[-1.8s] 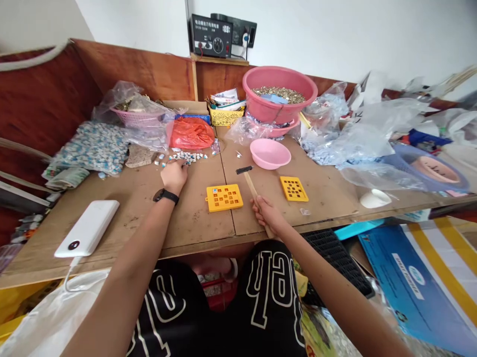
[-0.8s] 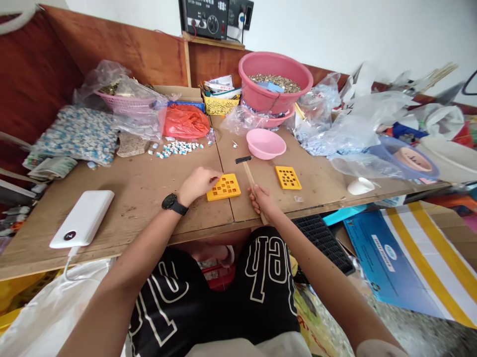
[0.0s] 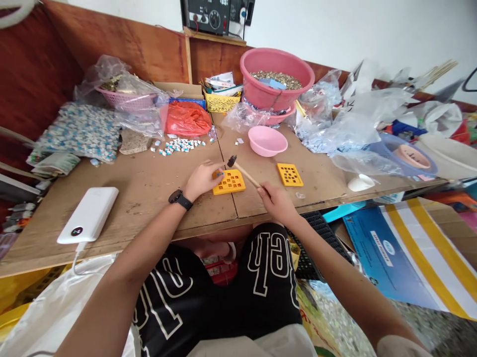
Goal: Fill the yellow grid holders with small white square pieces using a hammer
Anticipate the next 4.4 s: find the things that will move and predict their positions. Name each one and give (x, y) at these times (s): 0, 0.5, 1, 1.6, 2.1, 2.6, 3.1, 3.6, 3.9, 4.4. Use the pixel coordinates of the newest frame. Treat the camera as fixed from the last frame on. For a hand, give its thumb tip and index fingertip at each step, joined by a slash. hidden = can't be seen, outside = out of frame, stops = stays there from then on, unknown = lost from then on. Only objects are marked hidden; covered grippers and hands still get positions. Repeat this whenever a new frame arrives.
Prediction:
small wooden-handled hammer: (249, 178) (249, 183) (258, 188) (255, 187) (258, 184) (259, 184) (264, 183) stops
yellow grid holder: (229, 181) (233, 183) (235, 189) (233, 192) stops
small white square piece: hidden hidden hidden hidden hidden hidden (212, 162) (211, 163) (233, 175) (232, 184)
left hand: (222, 175)/(228, 167) (226, 178)/(232, 170) (228, 182)/(233, 182) (222, 175)/(221, 172) (179, 153)/(180, 155) (191, 151)/(191, 151) (212, 165)/(209, 166) (210, 164)/(214, 165) (231, 174)/(232, 176) (230, 184)/(231, 190)
right hand: (257, 190)/(257, 194) (252, 194)/(251, 200) (259, 195)/(255, 201) (262, 203)/(259, 204) (261, 192)/(259, 200) (261, 189)/(259, 197) (264, 190)/(260, 196) stops

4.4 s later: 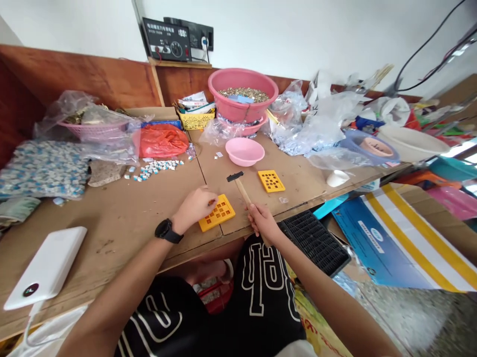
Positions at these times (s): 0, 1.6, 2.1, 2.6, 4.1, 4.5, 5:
small wooden-handled hammer: (245, 196) hidden hidden (246, 207) (241, 196) (244, 195) (246, 195)
left hand: (212, 202)/(214, 208) (217, 205)/(223, 203) (212, 206)/(219, 205) (216, 207)/(214, 195) (217, 214)/(215, 209) (213, 205)/(218, 206) (214, 207)/(216, 208)

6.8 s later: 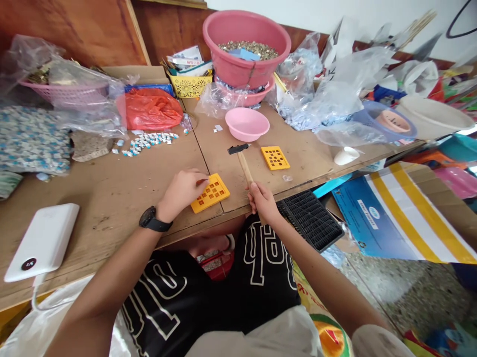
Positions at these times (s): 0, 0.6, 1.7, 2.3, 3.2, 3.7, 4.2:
small wooden-handled hammer: (247, 174) (246, 188) (239, 173) (240, 169) (240, 171) (242, 171) (237, 175)
left hand: (206, 181)/(209, 185) (206, 184)/(208, 188) (182, 164)/(185, 167) (183, 131)/(186, 133) (214, 182)/(215, 184) (208, 184)/(206, 190) (208, 188)/(208, 181)
right hand: (250, 182)/(246, 190) (251, 198)/(253, 208) (242, 182)/(241, 189) (243, 175)/(240, 186) (244, 177)/(240, 185) (244, 176)/(241, 185) (245, 186)/(245, 194)

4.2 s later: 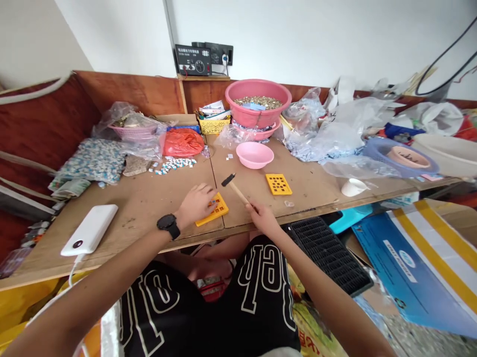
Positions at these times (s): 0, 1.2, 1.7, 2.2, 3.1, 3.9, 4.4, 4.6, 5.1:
small wooden-handled hammer: (241, 194) (249, 190) (250, 189) (250, 190) (250, 189) (248, 199) (252, 197) (246, 195) (252, 187)
yellow grid holder: (211, 209) (211, 206) (211, 206) (211, 206) (212, 207) (215, 207) (215, 208) (216, 204) (214, 199)
small white square piece: hidden hidden (199, 170) (180, 179) (215, 191) (220, 192) stops
left hand: (216, 204)/(217, 198) (190, 164)/(189, 164) (194, 173)/(192, 170) (180, 181)/(181, 179) (214, 196)/(216, 196) (221, 203)/(215, 187) (213, 199)/(214, 198) (213, 193)/(213, 196) (196, 164)/(197, 164)
right hand: (246, 204)/(247, 212) (251, 195)/(247, 205) (252, 194)/(249, 204) (250, 196)/(249, 205) (252, 196)/(250, 206) (258, 212)/(256, 214) (259, 212)/(257, 215) (251, 205)/(253, 212) (248, 198)/(252, 203)

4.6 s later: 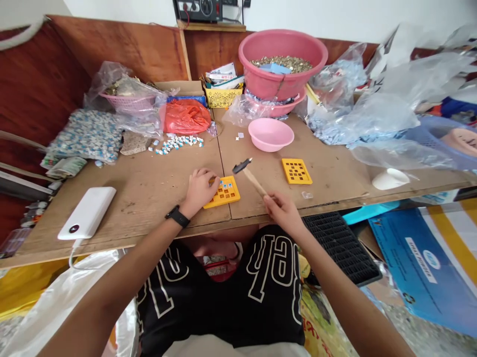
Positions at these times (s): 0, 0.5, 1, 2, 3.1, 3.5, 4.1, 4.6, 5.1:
small wooden-handled hammer: (256, 183) (264, 173) (265, 176) (263, 177) (261, 177) (248, 181) (245, 184) (245, 172) (250, 179)
small white square piece: hidden hidden hidden (171, 164) (212, 183) stops
left hand: (218, 179)/(218, 181) (199, 143)/(200, 143) unknown
right hand: (263, 196)/(264, 202) (259, 187)/(263, 192) (260, 190)/(262, 191) (259, 191)/(261, 193) (261, 187)/(259, 192) (255, 196)/(254, 200) (253, 198)/(253, 199) (253, 194)/(253, 191) (250, 188)/(251, 193)

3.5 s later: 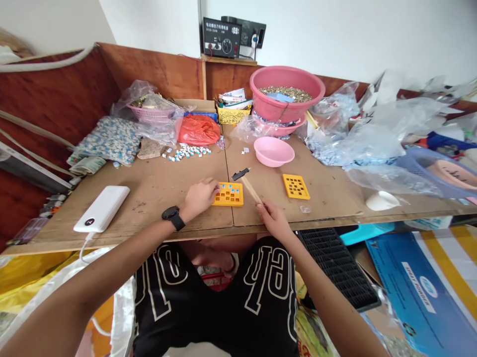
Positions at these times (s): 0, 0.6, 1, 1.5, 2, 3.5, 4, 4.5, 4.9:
left hand: (216, 190)/(218, 191) (219, 190)/(220, 193) (215, 185)/(215, 182) (178, 163)/(181, 164) (177, 160)/(179, 158) (228, 196)/(230, 193) (188, 182)/(191, 183) (167, 155)/(167, 155) (165, 162)/(164, 160)
right hand: (258, 205)/(257, 209) (256, 207)/(255, 208) (257, 203)/(256, 201) (254, 197)/(254, 202) (255, 196)/(254, 202) (269, 215)/(267, 212) unknown

